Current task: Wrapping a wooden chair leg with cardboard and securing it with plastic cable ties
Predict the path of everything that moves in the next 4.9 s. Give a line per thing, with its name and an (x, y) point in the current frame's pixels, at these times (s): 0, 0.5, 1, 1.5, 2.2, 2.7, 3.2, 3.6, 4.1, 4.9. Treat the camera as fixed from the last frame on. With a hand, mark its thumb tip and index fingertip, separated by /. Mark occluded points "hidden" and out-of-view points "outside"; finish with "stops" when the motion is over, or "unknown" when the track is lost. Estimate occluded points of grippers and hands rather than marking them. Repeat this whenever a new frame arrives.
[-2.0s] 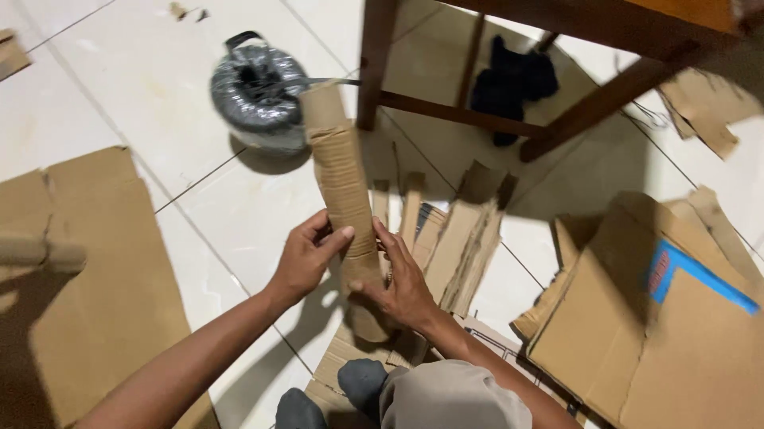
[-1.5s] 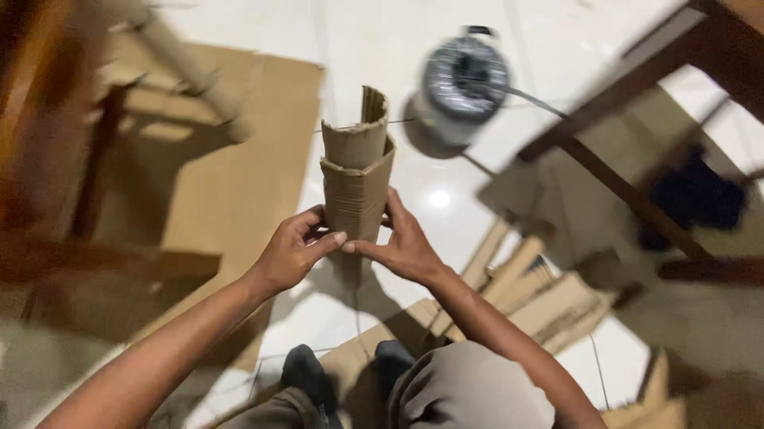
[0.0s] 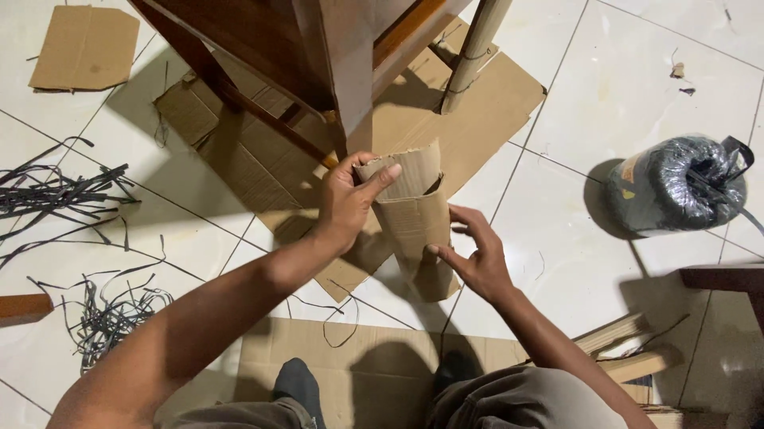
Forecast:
light curved cardboard sleeve: (406, 176) (366, 212) (309, 236) (263, 215) (264, 212) (313, 134) (318, 127) (312, 124) (337, 129) (335, 123)
brown folded cardboard sleeve: (420, 242) (412, 267) (469, 268) (542, 278) (418, 264) stops
left hand: (400, 169)/(386, 166) (407, 171)/(397, 172) (351, 169)/(345, 169) (271, 132)/(263, 132) (354, 151)/(355, 143) (342, 135)/(325, 140) (356, 142)/(349, 163) (368, 148)/(360, 171) (385, 164)/(392, 150) (398, 175)/(389, 155)
right hand: (429, 248)/(445, 206) (399, 283)/(430, 212) (474, 294)/(484, 237) (528, 282)/(527, 233) (364, 186)/(373, 148) (375, 140)/(384, 110) (363, 150)/(382, 109) (354, 152)/(369, 119) (365, 168)/(381, 162) (365, 173)/(373, 147)

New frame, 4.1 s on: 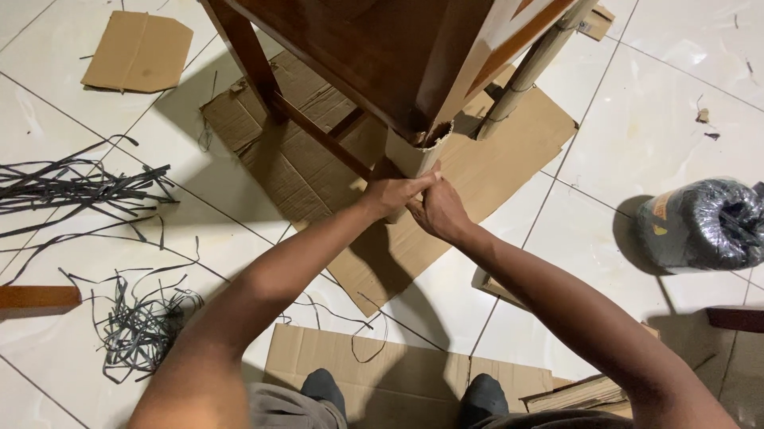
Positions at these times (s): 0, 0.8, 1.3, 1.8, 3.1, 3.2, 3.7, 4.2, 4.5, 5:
light curved cardboard sleeve: (412, 163) (413, 159) (406, 167) (402, 178) (402, 178) (402, 178) (402, 178) (402, 178) (407, 164) (437, 160)
black plastic tie: hidden hidden hidden hidden (272, 243) (273, 242) (320, 235) (470, 207) (465, 144) (469, 224)
left hand: (425, 194)/(433, 181) (439, 206)/(428, 185) (406, 205)/(388, 214) (303, 225)/(307, 211) (268, 238)/(261, 227) (271, 232)/(261, 220) (277, 232)/(274, 225) (398, 218)/(377, 173) (441, 164)/(388, 137) (455, 178)/(434, 136)
right hand: (409, 197)/(422, 192) (409, 202)/(417, 177) (406, 211)/(437, 172) (414, 279)/(414, 264) (304, 249)/(293, 234) (296, 262)/(277, 247) (343, 238)/(356, 246) (478, 208)/(485, 217) (470, 144)/(472, 153) (448, 169)/(453, 141)

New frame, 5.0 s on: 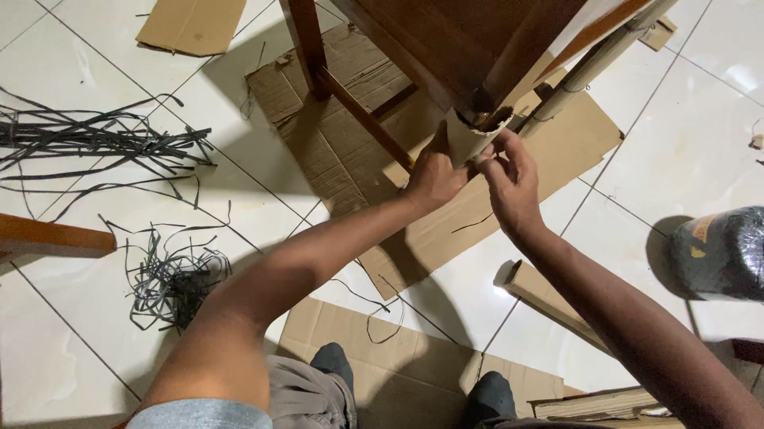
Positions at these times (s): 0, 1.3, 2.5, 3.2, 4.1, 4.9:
light curved cardboard sleeve: (466, 143) (451, 163) (457, 161) (449, 164) (457, 161) (457, 161)
black plastic tie: (487, 214) (467, 209) (448, 155) (440, 142) (469, 162) (461, 169)
left hand: (477, 170)/(460, 127) (461, 127)/(447, 128) (432, 152)/(426, 166) (424, 153)/(422, 161) (452, 168)/(454, 168) (455, 186)/(462, 179)
right hand: (474, 157)/(481, 130) (450, 156)/(467, 133) (453, 166)/(487, 133) (460, 163)/(489, 150) (489, 174)/(481, 168) (478, 181)/(476, 186)

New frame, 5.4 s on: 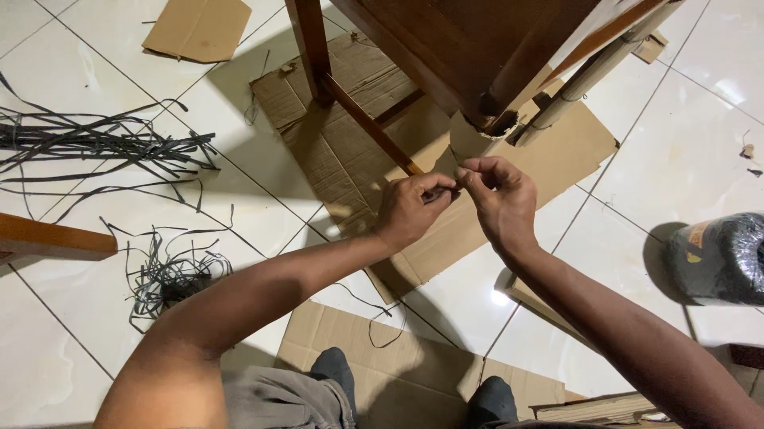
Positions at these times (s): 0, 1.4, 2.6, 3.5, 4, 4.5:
left hand: (447, 196)/(455, 184) (453, 178)/(456, 171) (449, 188)/(453, 181) (435, 168)/(430, 175) (446, 168)/(451, 163) (439, 178)/(447, 177)
right hand: (458, 175)/(461, 165) (472, 176)/(479, 172) (462, 186)/(460, 186) (485, 177)/(487, 177) (495, 182)/(494, 185) (481, 183)/(480, 184)

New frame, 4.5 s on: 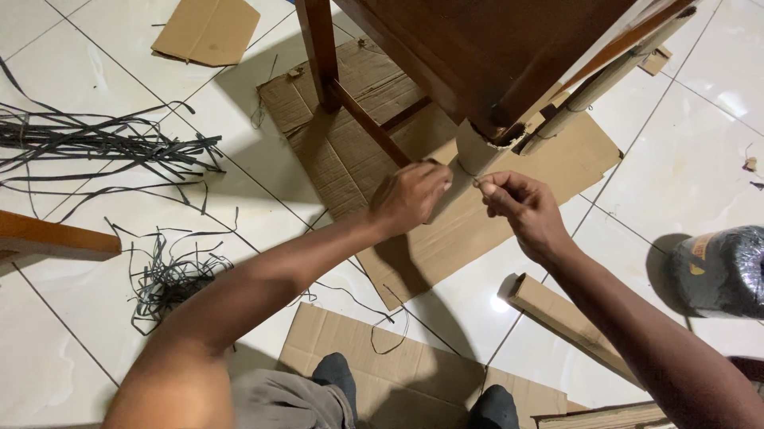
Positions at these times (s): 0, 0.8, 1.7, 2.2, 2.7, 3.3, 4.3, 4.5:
left hand: (441, 182)/(448, 181) (452, 182)/(463, 171) (450, 183)/(454, 180) (449, 182)/(456, 179) (451, 179)/(458, 174) (450, 185)/(457, 179) (448, 174)/(441, 170) (449, 174)/(436, 175)
right hand: (483, 188)/(482, 188) (467, 181)/(470, 182) (474, 177)/(478, 181) (474, 179)/(473, 182) (469, 184)/(466, 182) (465, 189)/(464, 185) (483, 192)/(488, 196) (483, 194)/(489, 198)

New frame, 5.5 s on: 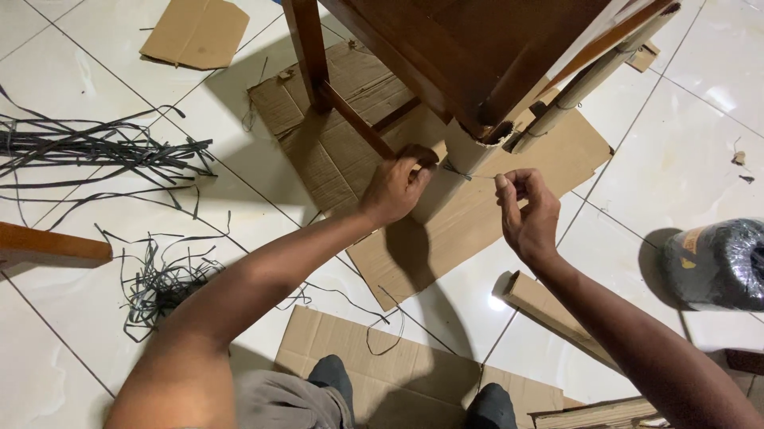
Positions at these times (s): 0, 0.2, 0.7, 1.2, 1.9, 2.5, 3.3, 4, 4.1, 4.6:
black plastic tie: hidden hidden hidden hidden hidden (249, 245) (359, 233) (437, 248) (451, 252) (475, 220)
left hand: (428, 169)/(420, 175) (413, 178)/(402, 183) (330, 211)/(331, 209) (258, 253)/(263, 252) (242, 274)/(241, 278) (247, 245)/(245, 245) (348, 225)/(344, 223) (404, 274)/(403, 267) (403, 283)/(399, 279) (409, 232)/(410, 228)
right hand: (500, 176)/(502, 184) (485, 197)/(485, 201) (435, 275)/(434, 272) (402, 273)/(403, 272) (382, 262)/(384, 260) (390, 257)/(394, 257) (373, 219)/(374, 209) (452, 206)/(451, 215) (462, 210)/(460, 218) (475, 226)/(476, 230)

